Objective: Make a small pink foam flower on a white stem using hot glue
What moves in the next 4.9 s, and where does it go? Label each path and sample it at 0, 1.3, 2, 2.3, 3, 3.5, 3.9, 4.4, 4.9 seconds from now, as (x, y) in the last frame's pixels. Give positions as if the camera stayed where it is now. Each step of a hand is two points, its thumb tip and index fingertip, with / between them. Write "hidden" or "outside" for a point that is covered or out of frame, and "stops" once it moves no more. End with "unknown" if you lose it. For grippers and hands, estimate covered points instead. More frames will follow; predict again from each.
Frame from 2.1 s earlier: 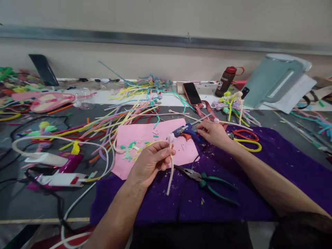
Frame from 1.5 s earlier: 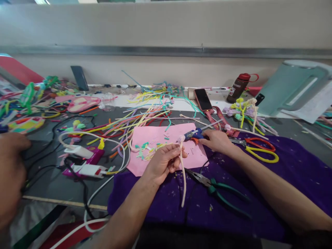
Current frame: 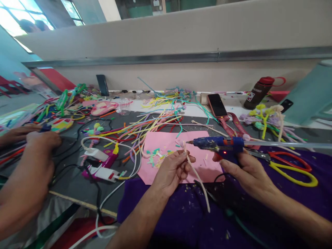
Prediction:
blue hot glue gun: (219, 145) (217, 149) (217, 149) (216, 150) (216, 139) (204, 139) stops
left hand: (188, 153)/(188, 154) (189, 154)/(190, 155) (189, 154)/(190, 156) (188, 153)/(189, 154) (188, 152)/(190, 153) (192, 156)/(195, 159) (193, 157)/(195, 158) (195, 157)/(196, 162) (195, 158)/(197, 162)
right hand: (223, 162)/(216, 160) (220, 166)/(219, 167) (222, 165)/(224, 171) (220, 166)/(218, 165) (221, 148)/(224, 150) (207, 144)/(212, 146) (210, 161)/(206, 160) (212, 153)/(209, 153) (212, 155)/(209, 155)

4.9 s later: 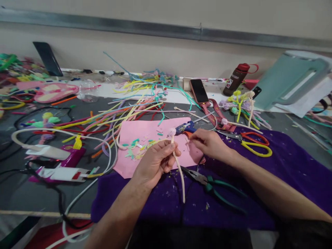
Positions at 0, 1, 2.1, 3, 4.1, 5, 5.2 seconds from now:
pink foam flower on white stem: (178, 163) (178, 164) (187, 168) (186, 169) stops
small pink foam petal: hidden (186, 139) (187, 144) (187, 145) (184, 145) (186, 149) (185, 149)
left hand: (177, 145)/(179, 149) (176, 146)/(178, 152) (183, 147)/(186, 154) (181, 148)/(185, 150) (184, 148)/(185, 157) (185, 152)/(185, 159) (185, 152)/(185, 159)
right hand: (193, 141)/(190, 142) (190, 146)/(186, 141) (189, 145)/(182, 142) (191, 142)/(189, 142) (188, 146)/(188, 148) (189, 151)/(190, 155) (189, 148)/(188, 155)

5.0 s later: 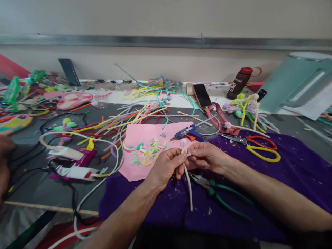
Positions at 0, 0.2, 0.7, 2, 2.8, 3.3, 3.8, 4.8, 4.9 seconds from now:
pink foam flower on white stem: (187, 173) (186, 173) (186, 177) (172, 187) (171, 189) (170, 189) (171, 186) (165, 179) (166, 177)
left hand: (187, 155)/(187, 161) (187, 155)/(187, 161) (187, 154)/(186, 163) (188, 162)/(191, 171) (188, 163)/(190, 171) (190, 164)/(191, 172) (189, 164)/(191, 172) (183, 156)/(185, 166) (184, 156)/(184, 165)
right hand: (191, 153)/(192, 158) (191, 151)/(190, 157) (196, 145)/(193, 145) (199, 151)/(197, 152) (197, 155)/(195, 157) (197, 156)/(194, 159) (197, 152)/(196, 154) (202, 138)/(206, 149) (197, 146)/(197, 149)

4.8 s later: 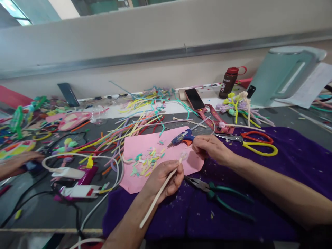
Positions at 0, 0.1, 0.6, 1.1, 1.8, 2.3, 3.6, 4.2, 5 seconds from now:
pink foam flower on white stem: (163, 187) (164, 186) (177, 183) (177, 177) (173, 182) (173, 184) (172, 179) (174, 179) (180, 243)
scissors with red and yellow handles: (247, 141) (247, 141) (247, 141) (247, 141) (247, 141) (247, 141) (247, 141) (247, 141) (257, 141)
left hand: (179, 163)/(181, 172) (179, 162)/(181, 171) (180, 162)/(182, 165) (176, 160)/(174, 165) (181, 165)/(175, 167) (183, 165)/(176, 169) (179, 163)/(174, 166) (181, 164)/(175, 166) (189, 213)/(182, 213)
right hand: (195, 143)/(200, 153) (191, 151)/(191, 154) (186, 158)/(183, 153) (189, 157)/(188, 158) (199, 135)/(198, 138) (195, 144)/(193, 147) (198, 140)/(197, 141) (248, 130)/(246, 133) (272, 147)/(273, 143)

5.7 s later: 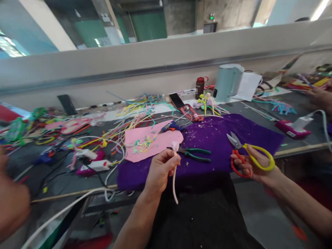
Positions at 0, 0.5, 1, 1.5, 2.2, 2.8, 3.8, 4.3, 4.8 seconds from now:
pink foam flower on white stem: (174, 172) (179, 182) (195, 180) (192, 178) (191, 177) (190, 176) (188, 178) (179, 185) (186, 178)
scissors with red and yellow handles: (246, 154) (240, 179) (213, 181) (201, 179) (200, 178) (199, 177) (207, 175) (207, 161) (196, 157)
left hand: (180, 157)/(176, 160) (178, 168)/(180, 168) (189, 168)/(193, 170) (188, 169)/(190, 168) (187, 168)/(189, 169) (186, 167)/(188, 168) (182, 165)/(186, 166) (180, 166)/(185, 170) (183, 163)/(185, 158)
right hand: (247, 146)/(235, 157) (228, 190)/(227, 169) (212, 193)/(211, 180) (200, 191)/(207, 177) (199, 192)/(203, 174) (200, 187)/(201, 171) (204, 183)/(206, 177) (199, 170)/(199, 163) (184, 169)/(187, 164)

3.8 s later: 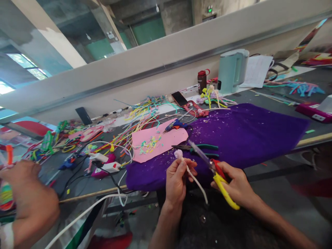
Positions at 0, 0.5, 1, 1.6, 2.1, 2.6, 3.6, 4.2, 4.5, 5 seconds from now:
pink foam flower on white stem: (192, 175) (183, 182) (190, 175) (197, 181) (196, 182) (195, 181) (202, 182) (204, 181) (196, 179) (196, 176)
scissors with red and yellow handles: (215, 172) (212, 155) (199, 152) (199, 158) (198, 158) (200, 154) (198, 154) (198, 154) (198, 154) (201, 152)
left hand: (185, 162)/(190, 163) (182, 163)/(188, 167) (186, 159)/(188, 154) (186, 163)/(187, 159) (186, 163)/(186, 160) (189, 163)/(189, 154) (185, 162)/(187, 162) (186, 164)/(189, 163) (185, 164)/(186, 165) (188, 165)/(187, 161)
right hand: (212, 180)/(214, 173) (204, 166)/(205, 159) (187, 166)/(191, 160) (189, 173)/(191, 166) (189, 173)/(191, 167) (190, 168)/(193, 163) (190, 171)/(189, 168) (191, 167)/(191, 164) (189, 168)/(191, 165) (189, 165)/(192, 161)

